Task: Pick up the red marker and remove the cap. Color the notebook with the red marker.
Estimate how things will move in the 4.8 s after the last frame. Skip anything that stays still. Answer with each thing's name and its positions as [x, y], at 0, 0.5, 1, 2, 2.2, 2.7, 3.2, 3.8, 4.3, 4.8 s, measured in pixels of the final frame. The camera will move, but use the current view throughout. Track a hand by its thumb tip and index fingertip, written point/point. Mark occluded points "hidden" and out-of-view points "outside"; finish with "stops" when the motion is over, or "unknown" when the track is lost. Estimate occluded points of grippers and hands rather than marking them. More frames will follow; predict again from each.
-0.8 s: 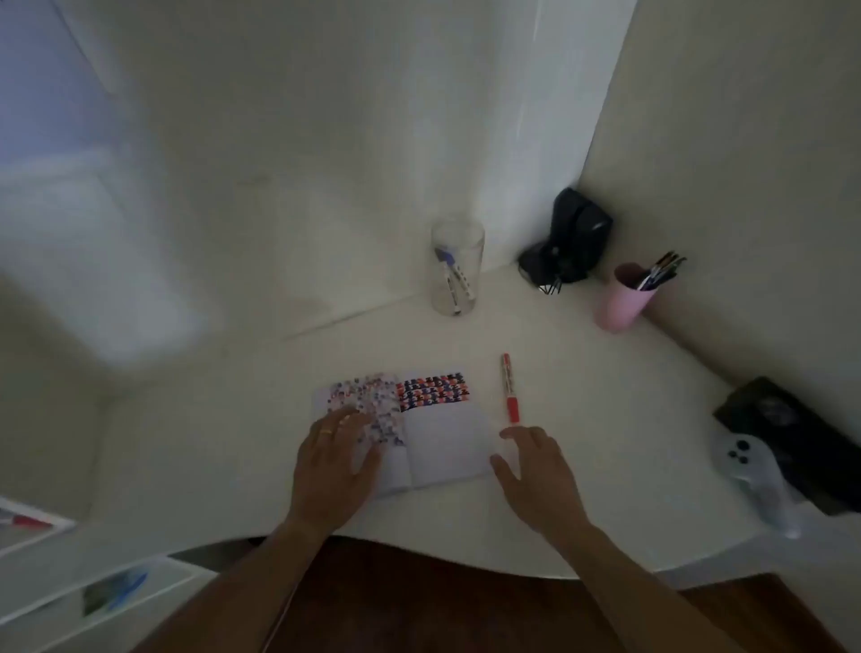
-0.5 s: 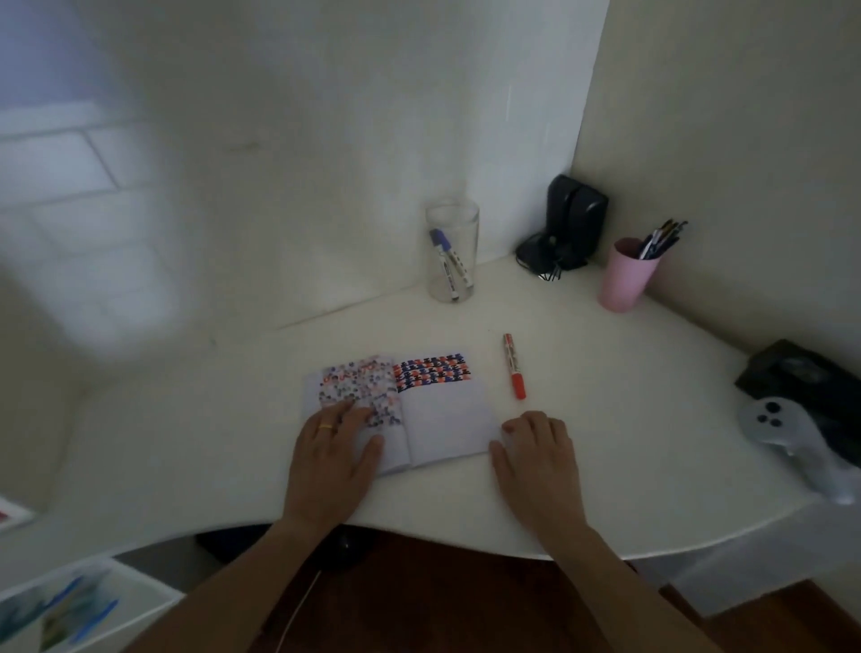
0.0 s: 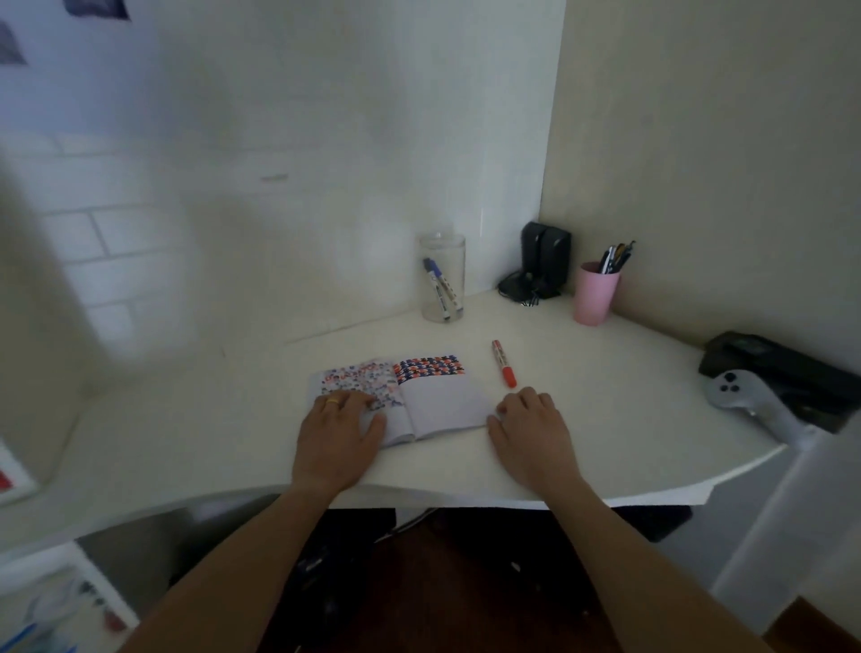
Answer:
red whiteboard marker: [503, 362] [503, 362] [498, 355] [430, 336] [432, 335] [477, 312] [462, 320] [441, 355] stops
red marker cap: [510, 377] [510, 377] [475, 368] [402, 351] [403, 350] [386, 334] [395, 373] stops
left hand: [379, 416]/[368, 411] [379, 411]/[371, 404] [403, 353]/[409, 355] [406, 352]/[400, 348] [406, 348]/[401, 346] [385, 330]/[381, 349] [398, 371]/[410, 365] [392, 377]/[401, 369] stops
right hand: [497, 422]/[510, 425] [493, 403]/[501, 401] [488, 356]/[499, 344] [412, 331]/[408, 343] [414, 329]/[409, 344] [461, 307]/[452, 318] [438, 328]/[432, 326] [414, 364]/[414, 363] [412, 369]/[412, 369] [414, 370]/[414, 370]

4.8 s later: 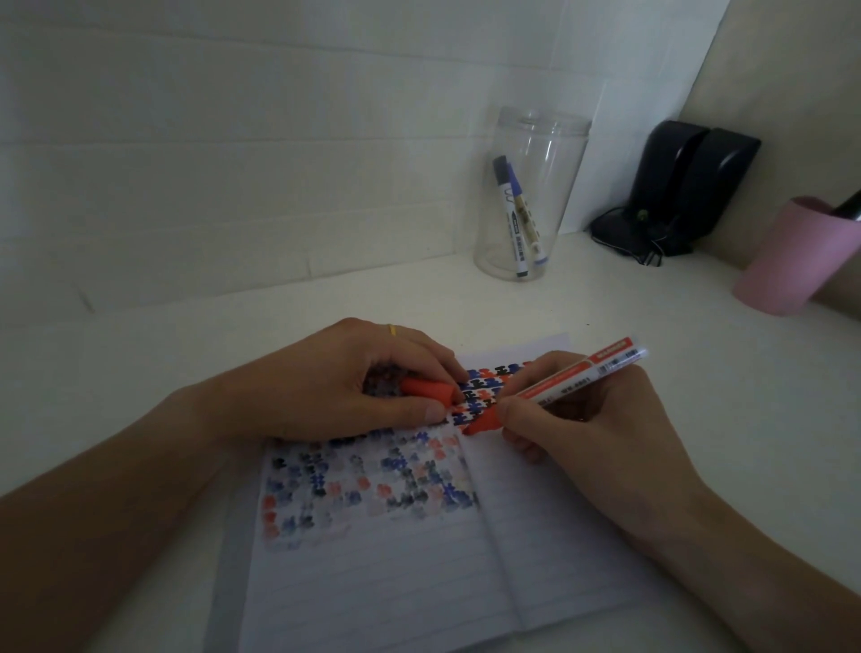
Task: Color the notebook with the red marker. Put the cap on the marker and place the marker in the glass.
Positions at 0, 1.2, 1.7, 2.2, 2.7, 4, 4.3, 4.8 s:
red whiteboard marker: [556, 386] [563, 381] [604, 339] [584, 343] [569, 329] [508, 390] [526, 326] [599, 32]
red marker cap: [428, 390] [426, 391] [428, 390] [433, 318] [437, 325] [515, 316] [558, 276] outside
left hand: [440, 411]/[461, 391] [441, 410]/[463, 388] [442, 407]/[464, 385] [429, 319]/[452, 312] [432, 344]/[442, 309] [428, 299]/[446, 262] [385, 287]/[400, 263] [370, 280]/[380, 267]
right hand: [504, 408]/[500, 407] [512, 404]/[507, 405] [537, 351]/[539, 344] [572, 341]/[541, 335] [570, 341]/[548, 323] [514, 389]/[515, 294] [531, 330]/[553, 264] [623, 16]/outside

